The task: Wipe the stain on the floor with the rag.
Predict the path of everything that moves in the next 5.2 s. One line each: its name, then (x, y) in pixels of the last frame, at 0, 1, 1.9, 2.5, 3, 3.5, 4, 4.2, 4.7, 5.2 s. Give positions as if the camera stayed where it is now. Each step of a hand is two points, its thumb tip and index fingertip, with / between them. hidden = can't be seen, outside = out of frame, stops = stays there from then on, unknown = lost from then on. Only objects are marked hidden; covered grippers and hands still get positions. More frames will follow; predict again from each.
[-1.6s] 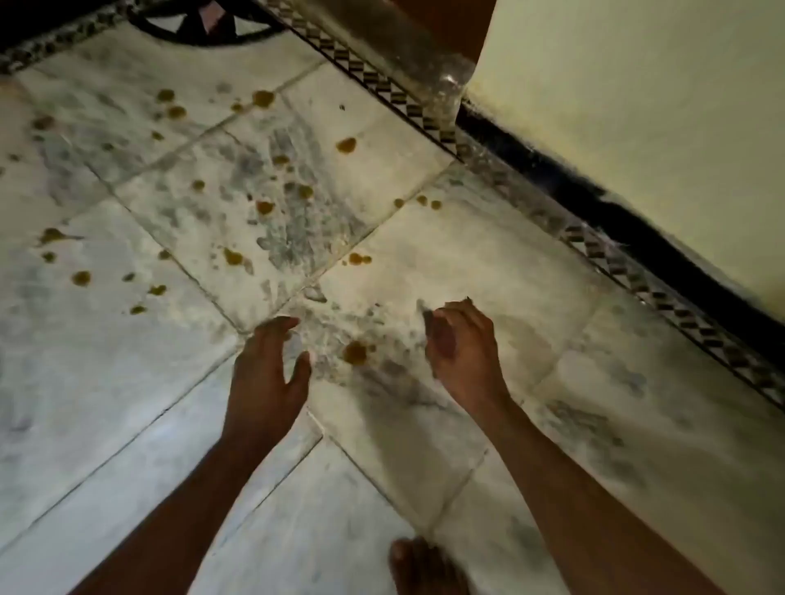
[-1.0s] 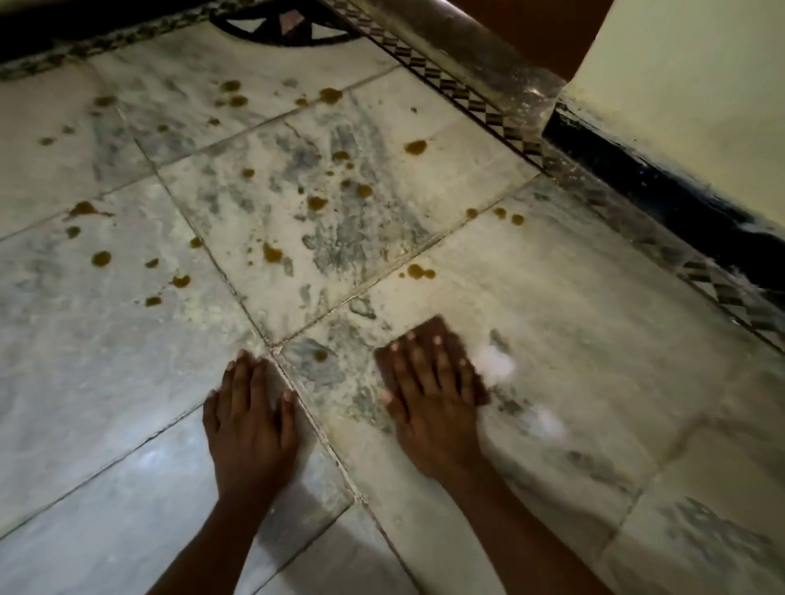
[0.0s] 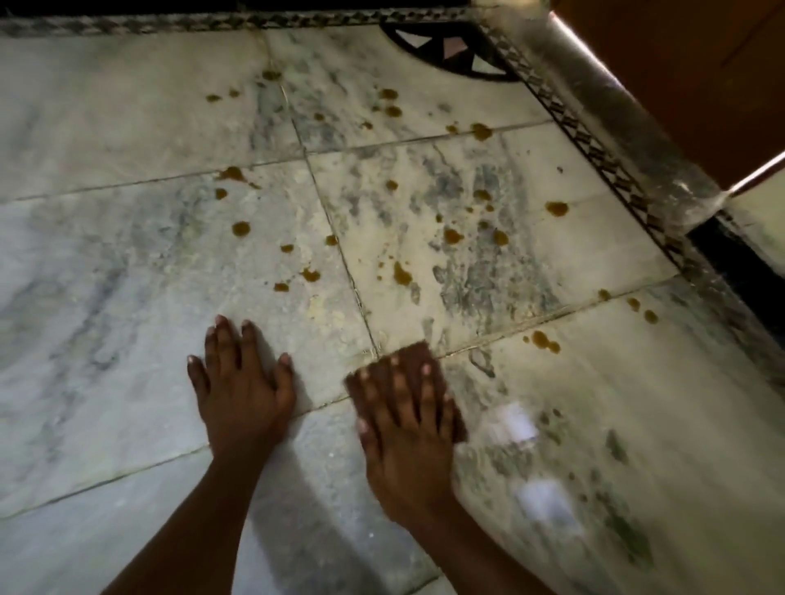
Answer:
brown cloth rag: (405, 393) (395, 363) (331, 295) (292, 316) (283, 309) (267, 274) (259, 245) (291, 207) (264, 166) (260, 155)
left hand: (280, 356)/(240, 326) (256, 358)/(242, 329) (179, 292)/(161, 262) (179, 295)/(156, 259) (187, 300)/(171, 271) (150, 167)/(148, 146) (135, 166)/(128, 146) stops
right hand: (367, 419)/(370, 372) (361, 364)/(373, 329) (294, 293)/(316, 260) (250, 334)/(267, 294) (247, 316)/(266, 281) (228, 286)/(242, 251) (225, 257)/(238, 224) (258, 195)/(285, 179) (233, 155)/(258, 145) (223, 142)/(252, 134)

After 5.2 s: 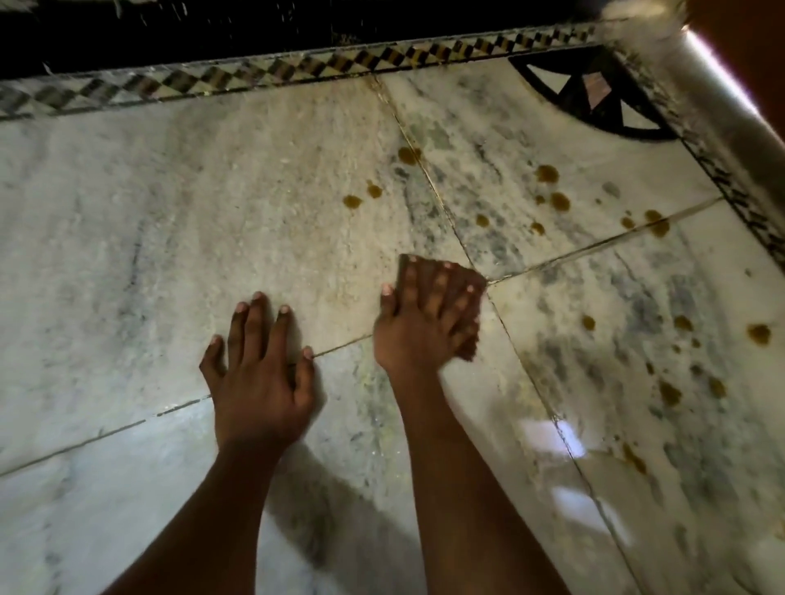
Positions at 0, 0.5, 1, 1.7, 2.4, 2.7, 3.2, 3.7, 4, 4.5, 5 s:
brown cloth rag: (440, 302) (428, 271) (401, 270) (410, 250) (378, 165) (396, 180) (390, 179) (363, 170) (376, 117) (390, 170) (415, 170)
left hand: (303, 351)/(279, 308) (301, 336)/(275, 291) (293, 259)/(275, 219) (288, 248)/(273, 208) stops
right hand: (394, 289)/(419, 265) (380, 269)/(400, 239) (357, 275)/(366, 241) (376, 260)/(380, 226) (339, 162)/(349, 136) (368, 186)/(372, 150) (362, 190)/(362, 160) (336, 205)/(328, 168) (337, 123)/(344, 99) (405, 155)/(385, 147) (395, 167)/(404, 152)

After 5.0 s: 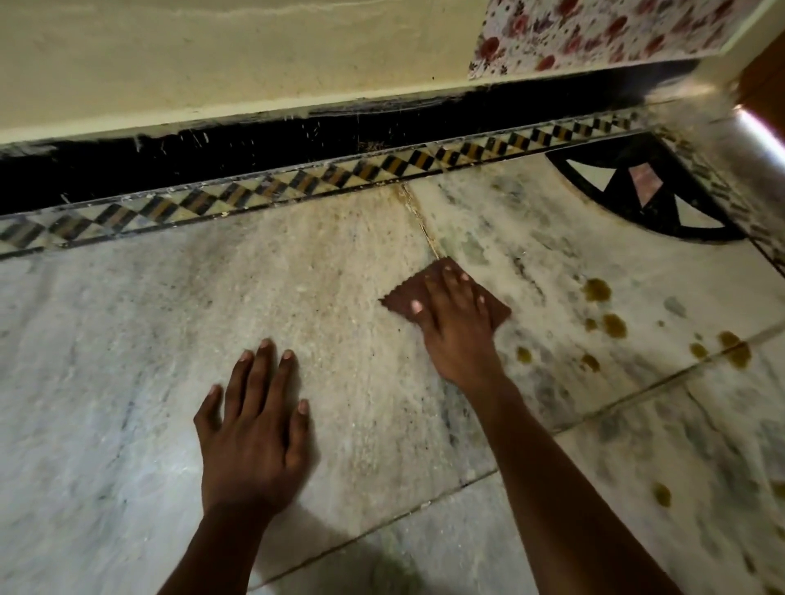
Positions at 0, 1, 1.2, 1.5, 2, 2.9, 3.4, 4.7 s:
brown cloth rag: (446, 299) (368, 251) (447, 310) (433, 264) (475, 293) (521, 408) (578, 422) (733, 570)
left hand: (297, 405)/(284, 354) (296, 404)/(285, 354) (297, 406)/(284, 354) (297, 405)/(284, 352) (298, 406)/(284, 353) (333, 428)/(302, 380) (502, 477)/(486, 423) (528, 501)/(490, 439)
right hand: (424, 300)/(433, 274) (334, 264)/(348, 230) (417, 316)/(431, 281) (402, 269)/(419, 239) (441, 291)/(464, 262) (487, 429)/(493, 372) (548, 447)/(542, 396) (686, 564)/(693, 513)

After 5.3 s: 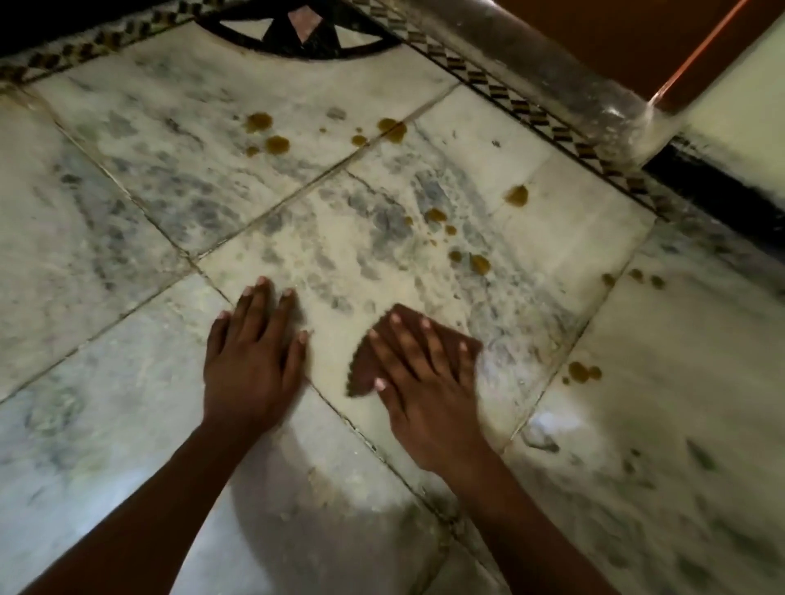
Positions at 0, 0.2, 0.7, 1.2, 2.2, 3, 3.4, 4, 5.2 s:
brown cloth rag: (412, 356) (469, 321) (513, 355) (596, 369) (634, 368) (493, 334) (481, 269) (451, 254) (501, 328)
left hand: (299, 334)/(286, 291) (301, 336)/(284, 294) (398, 352)/(382, 316) (389, 361)/(382, 313) (393, 365)/(380, 311) (393, 364)/(379, 312) (393, 363)/(377, 312) (394, 363)/(378, 314) (394, 366)/(381, 318)
right hand: (386, 377)/(384, 332) (437, 329)/(447, 294) (479, 356)/(488, 321) (560, 364)/(572, 328) (600, 341)/(618, 327) (463, 357)/(460, 319) (443, 274)/(450, 246) (418, 265)/(419, 235) (477, 345)/(469, 313)

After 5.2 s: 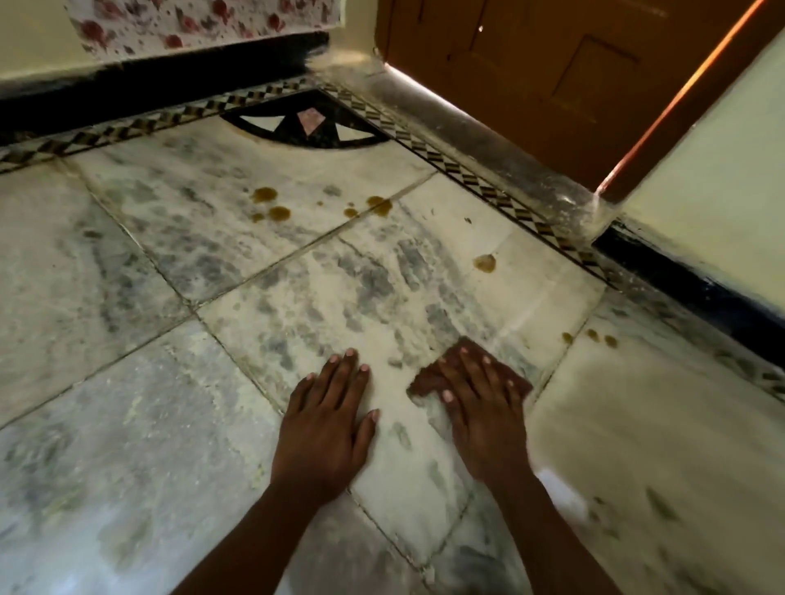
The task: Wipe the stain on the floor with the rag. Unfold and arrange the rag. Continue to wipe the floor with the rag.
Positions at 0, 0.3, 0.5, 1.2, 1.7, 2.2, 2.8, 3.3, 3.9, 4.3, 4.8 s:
brown cloth rag: (470, 375) (465, 378) (466, 451) (527, 462) (554, 461) (570, 462) (496, 406) (522, 371) (455, 468) (451, 425) (384, 322)
left hand: (371, 409)/(361, 364) (371, 410)/(360, 366) (374, 420)/(362, 379) (491, 527)/(506, 487) (504, 506)/(528, 483) (520, 481)/(535, 482) (511, 362)/(527, 392) (465, 324)/(469, 342) (421, 413)/(421, 413) (323, 392)/(322, 364) (188, 270)/(168, 251)
right hand: (448, 390)/(442, 362) (466, 400)/(452, 372) (477, 453)/(456, 433) (536, 439)/(531, 423) (559, 442)/(551, 420) (577, 467)/(573, 422) (508, 416)/(510, 395) (563, 376)/(567, 365) (512, 460)/(512, 426) (416, 435)/(442, 399) (355, 335)/(369, 302)

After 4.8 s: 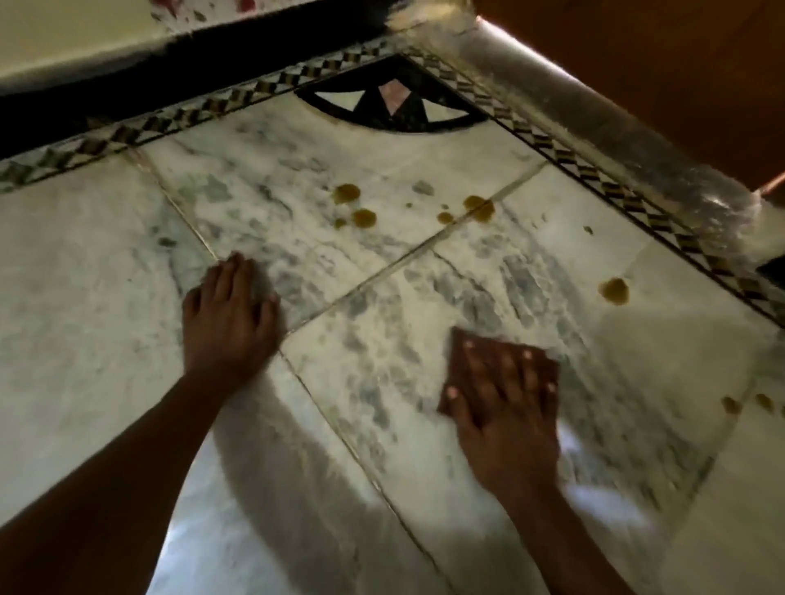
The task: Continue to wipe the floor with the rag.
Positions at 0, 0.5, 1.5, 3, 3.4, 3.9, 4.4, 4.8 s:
brown cloth rag: (500, 378) (458, 275) (359, 180) (281, 127) (380, 125) (399, 158) (408, 176) (354, 220)
right hand: (463, 392)/(479, 347) (425, 282)/(451, 252) (325, 182)/(349, 165) (249, 132)/(260, 114) (344, 117)/(365, 105) (363, 145)/(390, 134) (375, 176)/(395, 160) (322, 238)/(325, 208)

